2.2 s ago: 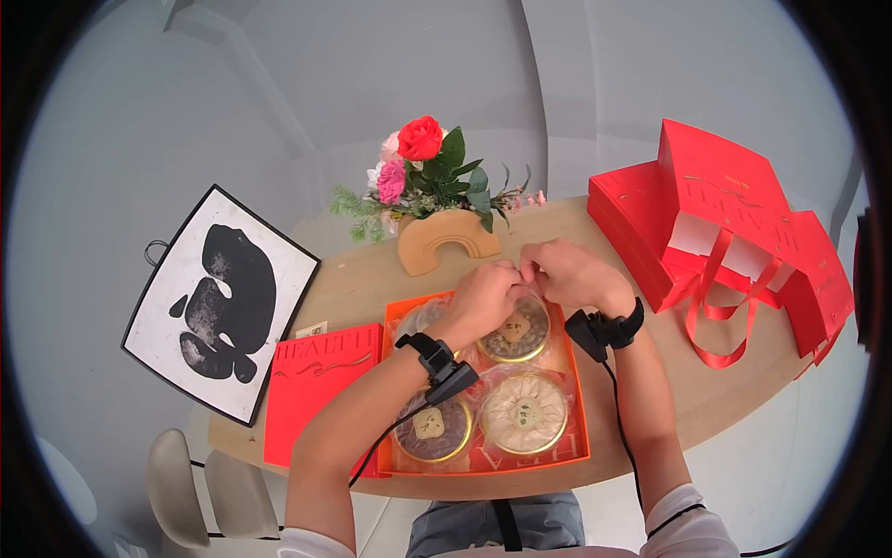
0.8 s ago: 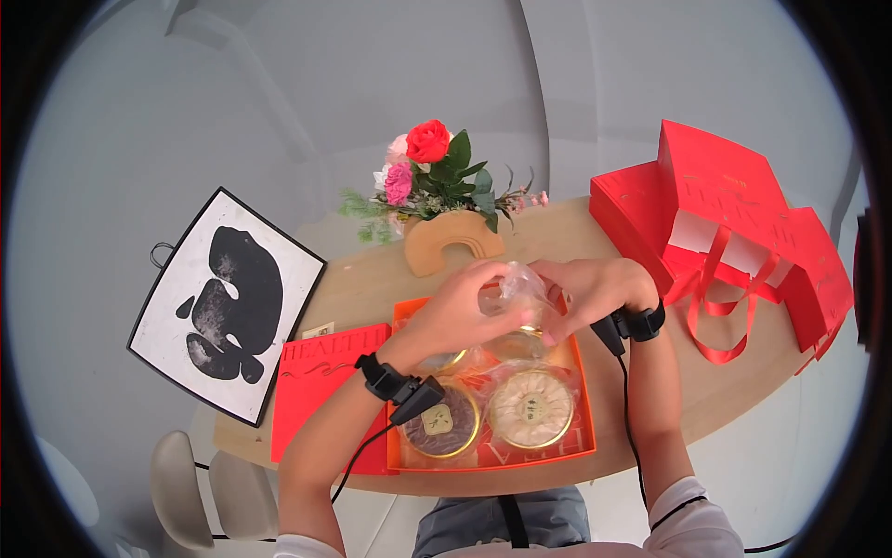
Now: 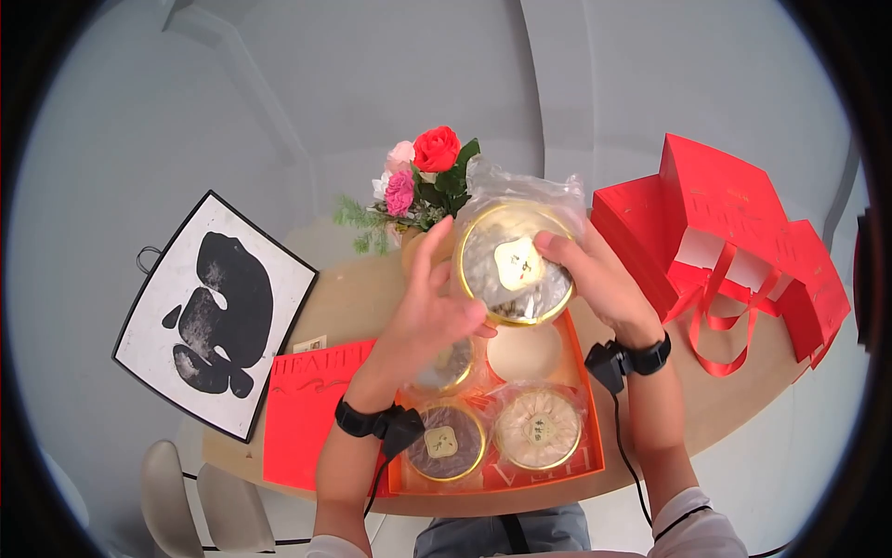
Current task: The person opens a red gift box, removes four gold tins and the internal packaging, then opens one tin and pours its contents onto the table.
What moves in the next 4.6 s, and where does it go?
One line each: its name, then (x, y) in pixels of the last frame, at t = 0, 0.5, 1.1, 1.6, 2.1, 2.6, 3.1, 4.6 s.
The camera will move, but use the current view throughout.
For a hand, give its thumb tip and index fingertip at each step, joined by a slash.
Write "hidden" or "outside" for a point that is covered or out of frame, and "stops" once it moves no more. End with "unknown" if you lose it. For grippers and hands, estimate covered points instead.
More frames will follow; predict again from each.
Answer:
plastic-wrapped gold tin of greenish herb balls: (514, 262) (506, 274) (487, 312) (487, 321) (470, 323) (463, 324) (478, 332) (479, 359)
left hand: (484, 300)/(452, 227) (475, 308)/(458, 250) (393, 258)/(426, 248) (444, 282)/(464, 256) (421, 278)/(452, 253) (393, 270)/(415, 266) (418, 297)/(437, 255) (387, 296)/(451, 263)
right hand: (537, 238)/(527, 211) (532, 266)/(540, 208) (533, 256)/(493, 278) (520, 248)/(496, 243) (545, 244)/(557, 206) (487, 410)/(482, 248) (504, 421)/(490, 243) (510, 450)/(491, 287)

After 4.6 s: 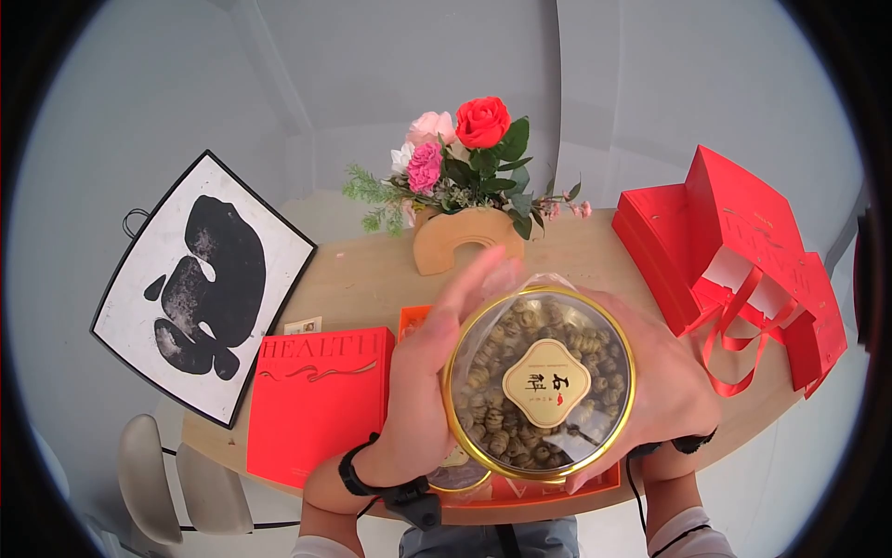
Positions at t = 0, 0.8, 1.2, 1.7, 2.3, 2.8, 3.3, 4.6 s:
plastic-wrapped gold tin of greenish herb balls: (539, 381) (537, 403) (539, 406) (539, 407) (549, 415) (549, 408) (556, 367) (537, 346)
left hand: (437, 297)/(505, 258) (425, 347)/(518, 289) (447, 366)/(513, 305) (432, 348)/(510, 306) (443, 353)/(501, 310) (453, 348)/(507, 306) (499, 377)/(501, 261) (549, 454)/(483, 244)
right hand: (558, 481)/(554, 293) (549, 464)/(553, 301) (549, 450)/(559, 310) (539, 425)/(563, 306) (577, 405)/(561, 306) (574, 482)/(560, 296) (604, 499)/(557, 293) (577, 469)/(536, 299)

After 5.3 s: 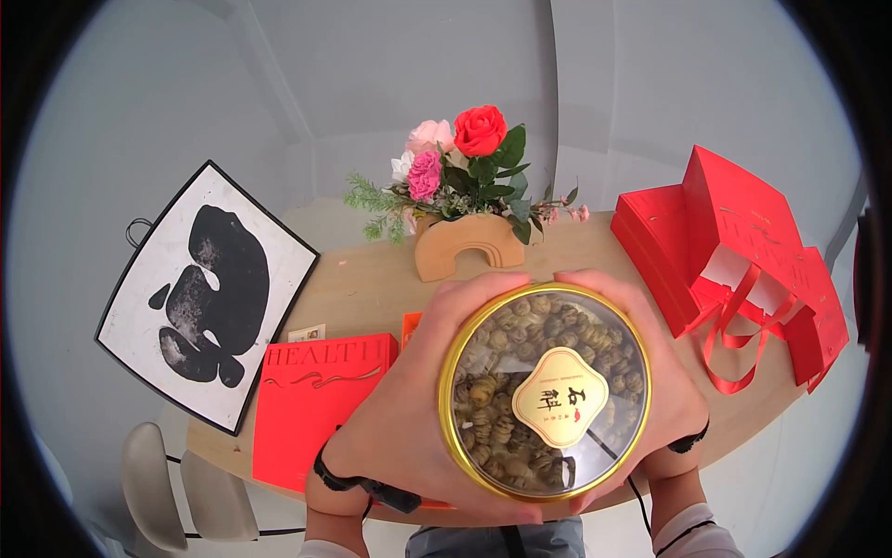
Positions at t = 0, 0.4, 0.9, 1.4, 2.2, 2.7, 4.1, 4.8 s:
plastic-wrapped gold tin of greenish herb balls: (545, 392) (554, 398) (558, 406) (558, 405) (538, 347) (555, 341) (555, 362) (554, 359)
left hand: (545, 509)/(520, 279) (554, 498)/(548, 280) (557, 469)/(545, 292) (552, 458)/(543, 309) (543, 441)/(505, 273) (557, 444)/(521, 269) (544, 435)/(535, 268) (546, 437)/(529, 263)
right hand: (555, 488)/(570, 274) (538, 440)/(582, 285) (540, 446)/(603, 282) (544, 467)/(603, 291) (579, 455)/(545, 267) (598, 438)/(576, 246) (565, 457)/(593, 257) (567, 459)/(586, 259)

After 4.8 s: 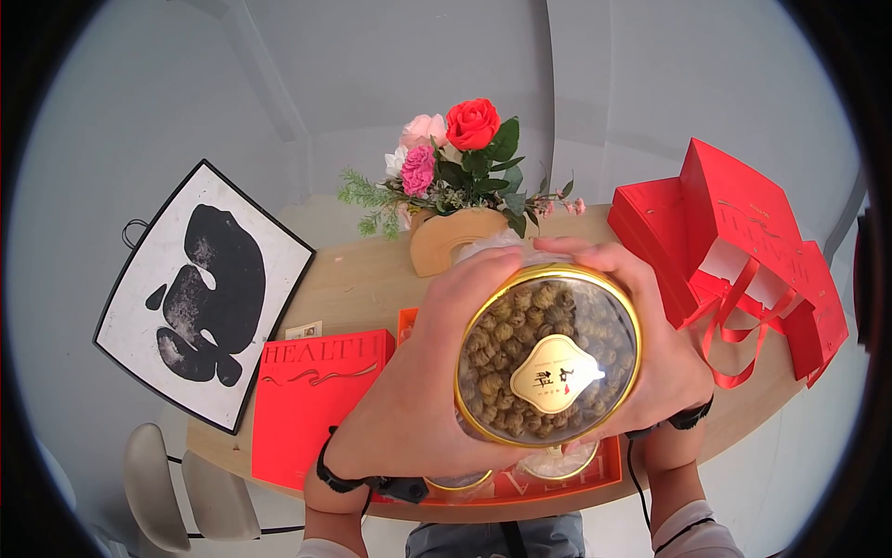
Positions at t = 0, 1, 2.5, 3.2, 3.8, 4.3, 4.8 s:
plastic-wrapped gold tin of greenish herb balls: (548, 356) (547, 315) (555, 318) (542, 324) (534, 302) (545, 303) (538, 316)
left hand: (541, 435)/(521, 258) (513, 424)/(468, 225) (437, 326)/(433, 275) (416, 295)/(419, 286) (464, 338)/(473, 332) (481, 390)/(442, 325) (487, 337)/(425, 217)
right hand: (563, 456)/(580, 253) (562, 433)/(585, 213) (560, 437)/(586, 213) (531, 420)/(593, 226) (518, 389)/(605, 222) (519, 387)/(635, 231) (510, 399)/(632, 248)

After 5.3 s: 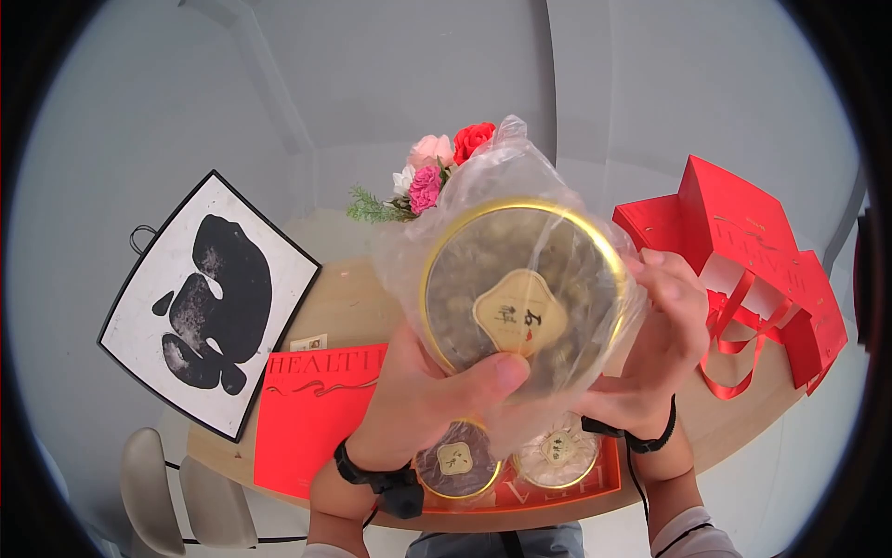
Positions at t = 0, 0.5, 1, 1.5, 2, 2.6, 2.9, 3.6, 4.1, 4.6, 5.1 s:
plastic-wrapped gold tin of greenish herb balls: (524, 299) (476, 259) (504, 271) (474, 254) (534, 278) (570, 242) (538, 275) (546, 284) (540, 340) (537, 356) (538, 361)
left hand: (520, 361)/(500, 274) (470, 303)/(458, 253) (508, 318)/(482, 257) (501, 316)/(462, 245) (554, 370)/(513, 271) (524, 361)/(470, 286) (539, 345)/(497, 269) (507, 318)/(482, 258) (488, 320)/(466, 258) (497, 325)/(481, 271) (497, 339)/(500, 294)
right hand: (532, 385)/(648, 284) (574, 334)/(569, 320) (598, 328)/(588, 317) (610, 324)/(601, 314) (574, 317)/(577, 245) (589, 285)/(584, 230) (561, 314)/(582, 231) (565, 273)/(562, 237) (544, 333)/(542, 293) (550, 333)/(559, 318) (549, 334)/(553, 320)

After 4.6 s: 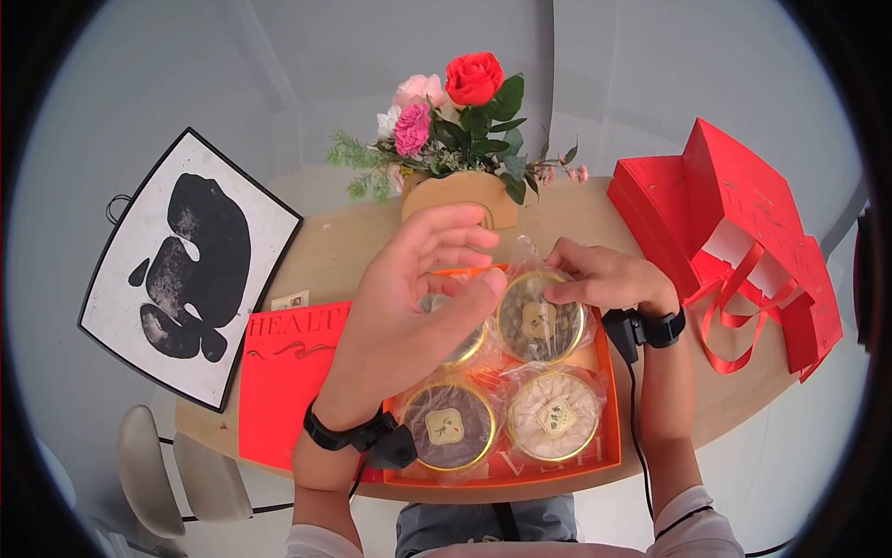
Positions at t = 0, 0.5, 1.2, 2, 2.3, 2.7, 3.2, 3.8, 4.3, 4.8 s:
plastic-wrapped gold tin with dark purple contents: (449, 425) (449, 425) (449, 425) (449, 425) (443, 425) (446, 426) (447, 429) (433, 439) (537, 275) (506, 260)
left hand: (498, 280)/(479, 216) (499, 298)/(502, 243) (452, 310)/(469, 255) (397, 273)/(421, 232) (383, 279)/(411, 237) (351, 310)/(378, 263) unknown
right hand: (551, 291)/(560, 274) (550, 291)/(553, 276) (562, 288)/(559, 273) (476, 459)/(415, 444) (472, 452)/(399, 441) (490, 454)/(399, 421) (493, 459)/(403, 426) (468, 481)/(377, 439) (527, 368)/(570, 209) (544, 343)/(604, 185)

